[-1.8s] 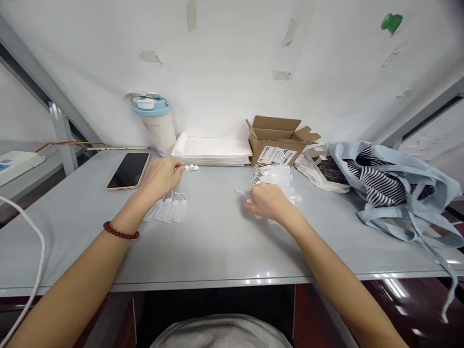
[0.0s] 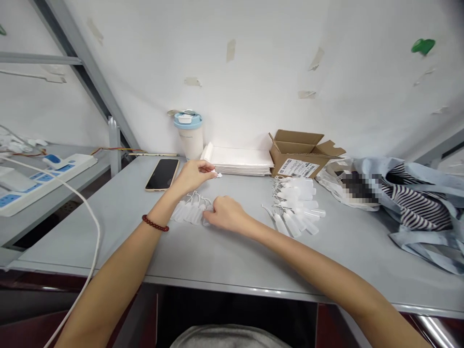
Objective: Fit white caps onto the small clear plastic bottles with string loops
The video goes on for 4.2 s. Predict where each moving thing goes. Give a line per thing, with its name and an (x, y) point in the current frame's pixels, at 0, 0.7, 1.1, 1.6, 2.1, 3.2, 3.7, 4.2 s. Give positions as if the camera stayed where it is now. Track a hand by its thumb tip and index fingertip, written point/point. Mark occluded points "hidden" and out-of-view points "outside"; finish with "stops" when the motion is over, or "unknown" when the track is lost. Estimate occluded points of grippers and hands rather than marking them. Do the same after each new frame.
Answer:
white bottle cap: (215, 172) (238, 184) (246, 190) (241, 184) (244, 189) (247, 190) (247, 195) (249, 196)
clear bottle with string loop: (207, 216) (252, 192) (261, 185) (251, 194) (253, 194) (256, 192) (258, 197) (258, 196)
left hand: (219, 175)/(215, 172) (240, 185)/(239, 179) (249, 191)/(245, 185) (244, 184)/(243, 181) (247, 189)/(243, 180) (248, 190)/(247, 187) (251, 199)/(249, 197) (252, 193)/(249, 199)
right hand: (207, 213)/(213, 221) (248, 193)/(251, 201) (258, 187)/(256, 192) (249, 200)/(250, 196) (255, 194)/(251, 201) (258, 188)/(254, 194) (258, 184)/(267, 203) (261, 185)/(262, 201)

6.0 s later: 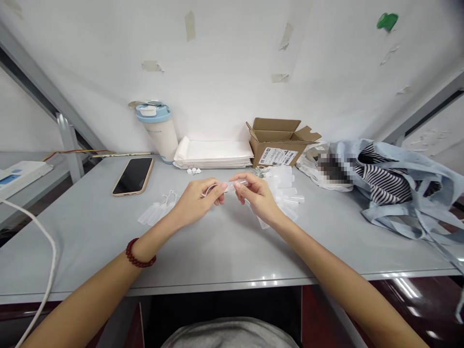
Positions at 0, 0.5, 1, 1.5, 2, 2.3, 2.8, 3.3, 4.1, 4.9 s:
white bottle cap: (189, 171) (189, 171) (189, 171) (189, 171) (189, 171) hidden hidden hidden (184, 168) (177, 161)
clear bottle with string loop: hidden hidden hidden hidden (176, 216) (176, 216) (176, 216) (176, 216) (176, 216) (195, 210)
left hand: (229, 186)/(224, 199) (230, 184)/(222, 206) (229, 195)/(223, 204) (226, 186)/(223, 190) (186, 173)/(193, 172) (190, 176)/(203, 172) (194, 177)/(205, 175) (193, 184)/(209, 180) (193, 171)/(189, 167) (190, 162)/(187, 161)
right hand: (235, 183)/(231, 184) (235, 184)/(232, 186) (235, 180)/(237, 188) (234, 192)/(237, 195) (258, 192)/(260, 191) (256, 189)/(253, 190) (243, 193)/(242, 197) (236, 197)/(236, 201) (197, 203)/(204, 211) (194, 207)/(202, 217)

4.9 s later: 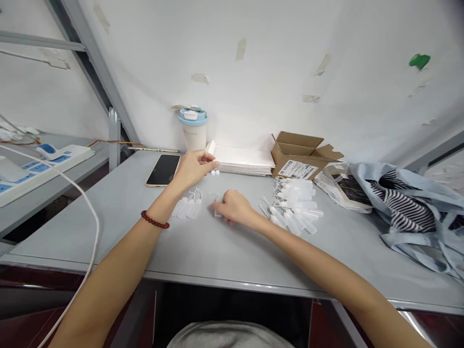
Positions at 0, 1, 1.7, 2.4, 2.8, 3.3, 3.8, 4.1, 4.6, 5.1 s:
white bottle cap: (216, 161) (252, 192) (255, 193) (260, 199) (256, 193) (258, 192) (257, 193) (255, 193) (260, 199) hidden
clear bottle with string loop: (218, 209) (256, 195) (259, 196) (262, 201) (258, 195) (259, 195) (259, 195) (256, 196) (263, 207) hidden
left hand: (221, 164)/(216, 163) (253, 191)/(250, 196) (256, 195)/(255, 197) (259, 200)/(254, 208) (255, 192)/(249, 201) (257, 189)/(249, 204) (254, 191)/(246, 205) (253, 188)/(242, 208) (257, 197)/(252, 202) (211, 171)/(215, 172)
right hand: (216, 206)/(223, 217) (255, 200)/(253, 195) (260, 190)/(265, 207) (261, 188)/(267, 206) (261, 191)/(258, 200) (263, 193)/(257, 197) (262, 188)/(264, 204) (260, 195)/(256, 205) (258, 196)/(259, 212) (281, 206)/(289, 213)

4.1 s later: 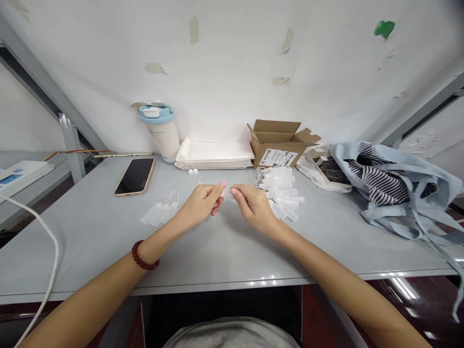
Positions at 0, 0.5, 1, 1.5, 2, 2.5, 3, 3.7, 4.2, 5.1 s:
clear bottle with string loop: (231, 192) (239, 202) hidden hidden hidden hidden hidden hidden hidden hidden
white bottle cap: (191, 172) (191, 172) (191, 172) (191, 172) (186, 177) (182, 165) (179, 160) (216, 185) (224, 190) (228, 191)
clear bottle with string loop: (170, 214) (170, 214) (170, 214) (170, 214) (170, 214) (170, 214) (177, 216) (233, 192) stops
left hand: (228, 185)/(218, 206) (232, 193)/(229, 198) (186, 171)/(192, 171) (186, 171)/(197, 170) (187, 177)/(191, 177) (188, 167)/(187, 166) (183, 162)/(183, 161) (222, 186)/(222, 182) (226, 190)/(225, 189) (231, 195)/(229, 188)
right hand: (233, 191)/(233, 201) (231, 193)/(236, 208) (262, 198)/(270, 203) (261, 191)/(267, 201) (245, 190)/(254, 199) (180, 208)/(194, 217) (174, 213)/(184, 219) (230, 196)/(233, 195) (233, 194)/(228, 189) (232, 187)/(237, 204)

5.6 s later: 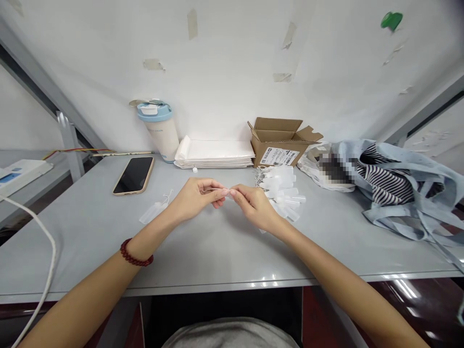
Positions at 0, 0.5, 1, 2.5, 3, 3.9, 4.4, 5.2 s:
left hand: (231, 193)/(228, 197) (234, 198)/(234, 196) (230, 202)/(232, 202) (224, 184)/(216, 204) (229, 194)/(220, 211) (231, 196)/(226, 210) (232, 200)/(228, 207) (206, 173)/(201, 169)
right hand: (232, 190)/(235, 205) (233, 183)/(246, 202) (232, 183)/(240, 198) (231, 196)/(228, 192) (232, 187)/(235, 204) (233, 189)/(238, 206) (230, 197)/(235, 209) (267, 185)/(274, 189)

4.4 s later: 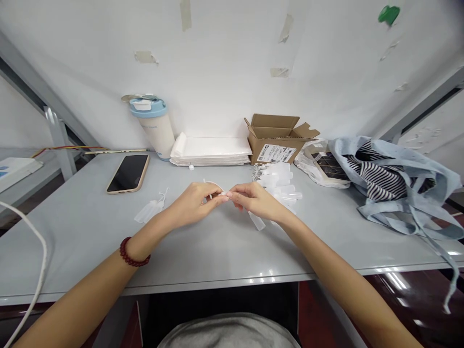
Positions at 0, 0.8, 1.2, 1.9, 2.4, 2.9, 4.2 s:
white bottle cap: (191, 167) (189, 172) (188, 174) (176, 164) (171, 159) (170, 156) (214, 185)
clear bottle with string loop: hidden hidden hidden (156, 213) (156, 213) (164, 212) (226, 188)
capped clear bottle with string loop: (257, 220) (257, 220) (246, 225) (253, 226) (257, 226) stops
left hand: (229, 197)/(225, 204) (202, 170)/(198, 166) (190, 175)/(193, 174) (185, 168)/(182, 169) (180, 160)/(177, 162) (178, 157)/(173, 159) (219, 187)/(218, 188)
right hand: (227, 194)/(232, 206) (264, 182)/(271, 186) (246, 181)/(252, 187) (225, 227)/(232, 230) (156, 215)/(167, 224) (162, 208)/(169, 216) (227, 189)/(225, 193)

